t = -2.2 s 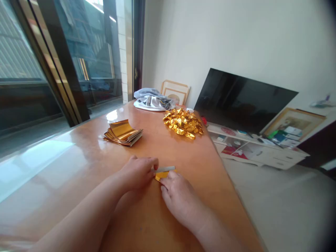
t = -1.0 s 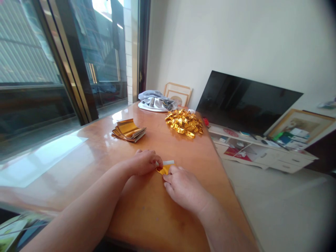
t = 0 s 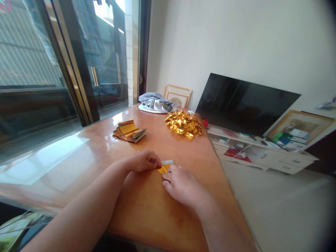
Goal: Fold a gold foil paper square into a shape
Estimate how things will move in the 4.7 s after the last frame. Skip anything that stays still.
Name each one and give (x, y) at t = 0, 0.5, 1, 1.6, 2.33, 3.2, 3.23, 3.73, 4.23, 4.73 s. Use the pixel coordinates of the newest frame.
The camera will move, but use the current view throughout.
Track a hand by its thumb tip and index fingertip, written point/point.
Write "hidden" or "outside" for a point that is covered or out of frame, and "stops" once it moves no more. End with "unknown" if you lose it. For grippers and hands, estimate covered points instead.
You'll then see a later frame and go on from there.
gold foil paper square: (164, 167) (164, 167) (167, 168) (166, 167) (172, 168) (171, 168) (171, 168) (171, 169) (172, 166) (173, 167)
left hand: (155, 167)/(160, 168) (154, 165)/(160, 167) (156, 169)/(159, 167) (156, 166)/(160, 158) (165, 172)/(167, 171) (167, 174)/(166, 174) (168, 174)/(167, 174) (168, 175)/(169, 174) (170, 168)/(170, 172) (171, 167)/(167, 170)
right hand: (165, 181)/(165, 183) (165, 182)/(165, 184) (175, 161)/(173, 162) (173, 162)/(173, 163) (172, 164)/(175, 159) (182, 174)/(175, 171) (182, 175)/(175, 171) (181, 178)/(177, 176) (180, 177)/(177, 174) (178, 172)/(178, 175)

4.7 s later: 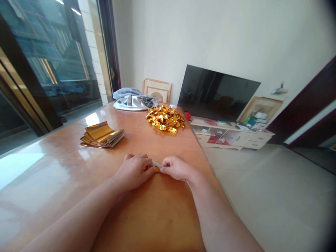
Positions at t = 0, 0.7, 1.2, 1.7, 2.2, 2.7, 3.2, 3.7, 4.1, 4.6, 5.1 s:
right hand: (163, 171)/(163, 174) (163, 171)/(165, 173) (163, 171)/(164, 174) (162, 170)/(165, 174) (162, 170)/(164, 172) (162, 169)/(165, 171) (163, 169)/(165, 170) (161, 170)/(157, 172) (156, 180)/(150, 177) stops

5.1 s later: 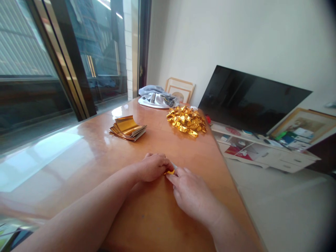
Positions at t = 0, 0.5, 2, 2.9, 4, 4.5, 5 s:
gold foil paper square: (171, 172) (170, 171) (172, 171) (179, 152) (132, 194) hidden hidden
left hand: (169, 168)/(174, 172) (169, 168)/(174, 172) (168, 172)/(174, 171) (171, 148)/(178, 147) (142, 219)/(152, 196) unknown
right hand: (176, 185)/(167, 180) (176, 186)/(166, 181) (177, 172)/(181, 172) (188, 154)/(190, 155) (163, 213)/(165, 200) unknown

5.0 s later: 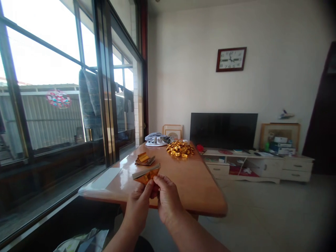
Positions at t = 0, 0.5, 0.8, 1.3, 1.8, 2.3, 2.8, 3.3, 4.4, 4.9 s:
gold foil paper square: (148, 175) (149, 177) (148, 179) (149, 180) (147, 184) (147, 186) (146, 186) (144, 190) (147, 194) (147, 191)
left hand: (155, 183)/(155, 189) (157, 185)/(158, 192) (153, 187)/(155, 193) (153, 189)/(155, 183) (145, 187)/(146, 190) (141, 188)/(141, 199) (149, 189)/(155, 194) (146, 189)/(150, 189) (148, 190)/(152, 198) (148, 189)/(153, 199)
right hand: (156, 176)/(156, 182) (162, 171)/(161, 176) (165, 168)/(159, 177) (154, 182)/(153, 181) (148, 188)/(146, 189) (146, 193)/(145, 196) (145, 193)/(145, 198) (155, 189)/(156, 188) (159, 193)/(151, 192) (157, 185)/(157, 189)

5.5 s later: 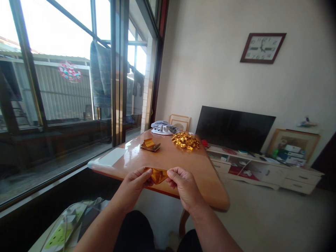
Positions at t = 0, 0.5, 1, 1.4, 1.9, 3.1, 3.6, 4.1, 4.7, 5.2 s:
gold foil paper square: (159, 175) (161, 175) (162, 185) (164, 185) (165, 189) (161, 179) (161, 178) (161, 179) (160, 180) (161, 186)
left hand: (152, 171)/(156, 176) (154, 172)/(154, 178) (164, 181)/(162, 186) (165, 180)/(162, 180) (164, 181)/(162, 183) (161, 175)/(161, 175) (160, 175)/(160, 174) (160, 175)/(159, 176) (161, 173)/(160, 176) (155, 170)/(157, 170)
right hand: (170, 172)/(168, 177) (173, 172)/(172, 178) (164, 180)/(162, 179) (167, 179)/(165, 181) (165, 180)/(165, 182) (165, 176)/(162, 176) stops

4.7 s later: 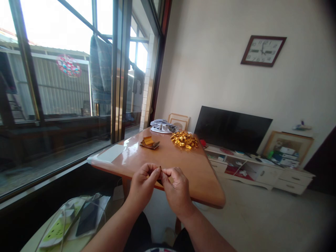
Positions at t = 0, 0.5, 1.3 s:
gold foil paper square: (160, 176) (160, 182) (161, 187)
left hand: (161, 169)/(159, 173) (155, 166)/(157, 166) (160, 170)/(158, 176)

